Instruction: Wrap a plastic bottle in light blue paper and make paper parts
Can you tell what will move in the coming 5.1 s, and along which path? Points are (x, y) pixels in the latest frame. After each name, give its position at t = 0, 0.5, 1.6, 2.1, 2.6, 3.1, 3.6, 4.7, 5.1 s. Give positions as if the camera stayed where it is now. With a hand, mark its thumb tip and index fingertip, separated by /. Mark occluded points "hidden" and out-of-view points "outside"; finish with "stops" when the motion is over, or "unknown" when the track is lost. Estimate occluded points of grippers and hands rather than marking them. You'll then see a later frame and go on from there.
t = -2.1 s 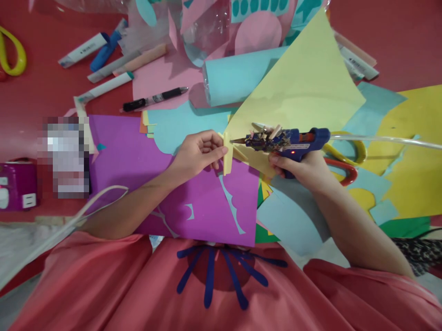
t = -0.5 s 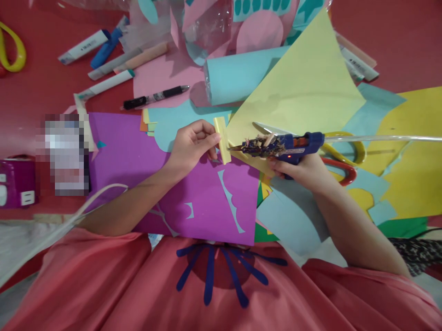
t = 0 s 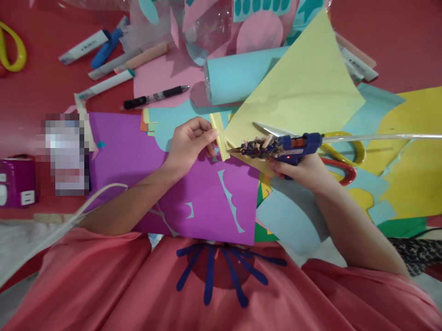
dark blue hot glue gun: (287, 149) (287, 150) (385, 130) (390, 134) (385, 131) stops
folded yellow paper strip: (220, 136) (217, 133) (215, 131) (217, 133) (219, 134) (226, 138) (229, 138) (232, 148) (232, 150)
left hand: (225, 130)/(208, 136) (219, 126)/(205, 133) (218, 123)/(201, 132) (220, 129)/(205, 135) (221, 128)/(206, 135) (231, 138)/(218, 142) (232, 141)/(218, 141) (232, 155)/(231, 135) (233, 157)/(227, 119)
right hand: (268, 164)/(281, 168) (267, 165)/(280, 169) (372, 128)/(358, 144) (397, 126)/(396, 157) (252, 155)/(252, 149) (225, 153)/(239, 159) (236, 146)/(241, 150) (232, 152)/(237, 154) (231, 155)/(234, 155)

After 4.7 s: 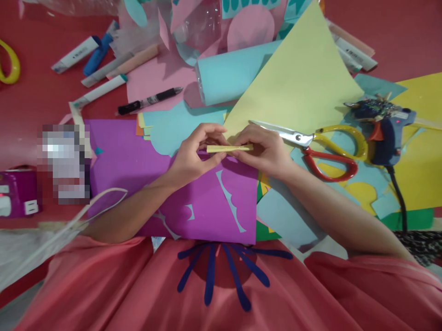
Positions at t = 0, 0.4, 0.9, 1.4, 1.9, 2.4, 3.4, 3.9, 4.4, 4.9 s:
left hand: (229, 155)/(227, 136) (230, 157)/(222, 120) (232, 156)/(222, 121) (228, 150)/(216, 117) (225, 149)/(213, 119) (229, 154)/(226, 146) (226, 152)/(223, 152) (227, 151)/(221, 151) (227, 150)/(221, 152) (228, 151)/(227, 150)
right hand: (229, 153)/(234, 154) (228, 155)/(231, 155) (231, 154)/(230, 135) (232, 151)/(234, 132) (232, 149)/(235, 132) (230, 152)/(232, 151) (232, 155)/(226, 145) (235, 155)/(224, 145) (234, 155)/(223, 148) (232, 150)/(230, 147)

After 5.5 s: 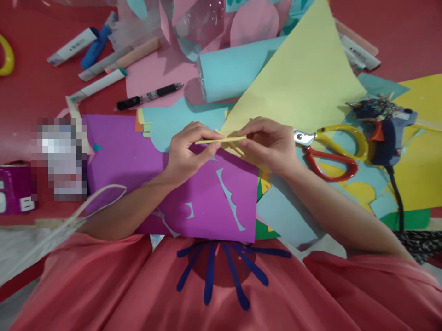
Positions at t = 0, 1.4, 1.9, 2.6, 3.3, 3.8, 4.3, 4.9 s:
folded yellow paper strip: (221, 140) (225, 135) (227, 130) (230, 133) (236, 141) (237, 140) (230, 141) (210, 120)
left hand: (223, 143)/(222, 143) (219, 139)/(213, 138) (215, 131)/(206, 134) (217, 137)/(211, 136) (224, 142)/(213, 141) (225, 142)/(211, 142) (226, 147)/(229, 141) (205, 117)/(203, 122)
right hand: (235, 144)/(234, 142) (243, 132)/(242, 135) (247, 130)/(249, 131) (290, 109)/(270, 140) (240, 149)/(222, 140) (237, 144)/(231, 142) (234, 143)/(231, 144) (258, 117)/(259, 140)

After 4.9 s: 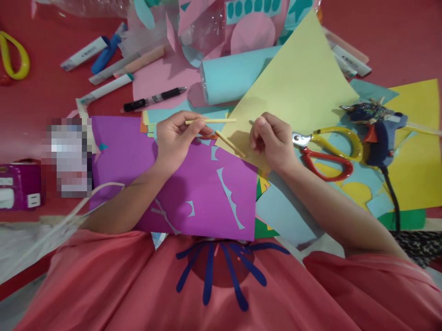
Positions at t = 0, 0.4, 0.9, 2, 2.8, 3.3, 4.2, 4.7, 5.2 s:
dark blue hot glue gun: (378, 126) (378, 126) (378, 126) (378, 126) (378, 126) (353, 133) (285, 152) (282, 151) (279, 152)
folded yellow paper strip: (211, 120) (206, 115) (220, 121) hidden hidden hidden hidden hidden hidden
rounded light blue paper piece: (168, 118) (168, 118) (168, 118) (210, 152) (228, 159) (227, 158) (224, 164) stops
left hand: (206, 117)/(205, 123) (191, 110)/(193, 136) (208, 120)/(208, 138) (229, 153)/(209, 138) (230, 149)/(236, 156) (231, 148)/(243, 153) (231, 150)/(221, 161) (229, 156)/(220, 165) (231, 156)/(218, 167)
right hand: (256, 118)/(257, 140) (254, 120)/(255, 142) (245, 127)/(247, 145) (228, 160)/(227, 153) (366, 141)/(400, 152) unknown

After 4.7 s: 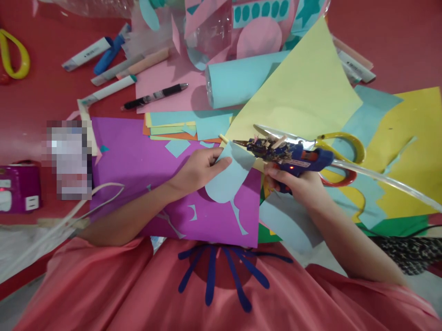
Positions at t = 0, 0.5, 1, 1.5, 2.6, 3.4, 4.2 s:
dark blue hot glue gun: (293, 159) (290, 160) (290, 160) (293, 160) (300, 157) (307, 153) (311, 152)
rounded light blue paper piece: (229, 172) (229, 172) (229, 173) (229, 171) (229, 163) (228, 157) (226, 153)
left hand: (233, 160)/(224, 169) (235, 161)/(222, 171) (236, 160)/(221, 170) (237, 158)/(220, 168) (228, 150)/(212, 162) (226, 144)/(211, 158) (222, 141)/(208, 156)
right hand: (263, 169)/(271, 180) (262, 171)/(273, 183) (262, 170)/(273, 184) (262, 169)/(275, 183) (268, 168)/(278, 178) (274, 166)/(283, 176) (278, 165)/(285, 172)

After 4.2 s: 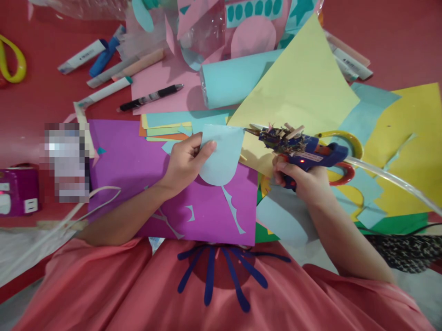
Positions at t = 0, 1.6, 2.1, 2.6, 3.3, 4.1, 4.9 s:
dark blue hot glue gun: (304, 153) hidden (371, 120) stops
folded yellow paper strip: hidden hidden (246, 163) (243, 130) (232, 145) (232, 143) (233, 159)
rounded light blue paper piece: (220, 154) (196, 130) (209, 148) (231, 157) (230, 168) (231, 168) (231, 180)
left hand: (217, 142)/(204, 157) (179, 120)/(169, 140) (195, 131)/(189, 147) (225, 154)/(220, 149) (229, 159)/(228, 157) (228, 161)/(224, 161) (235, 168)/(229, 158)

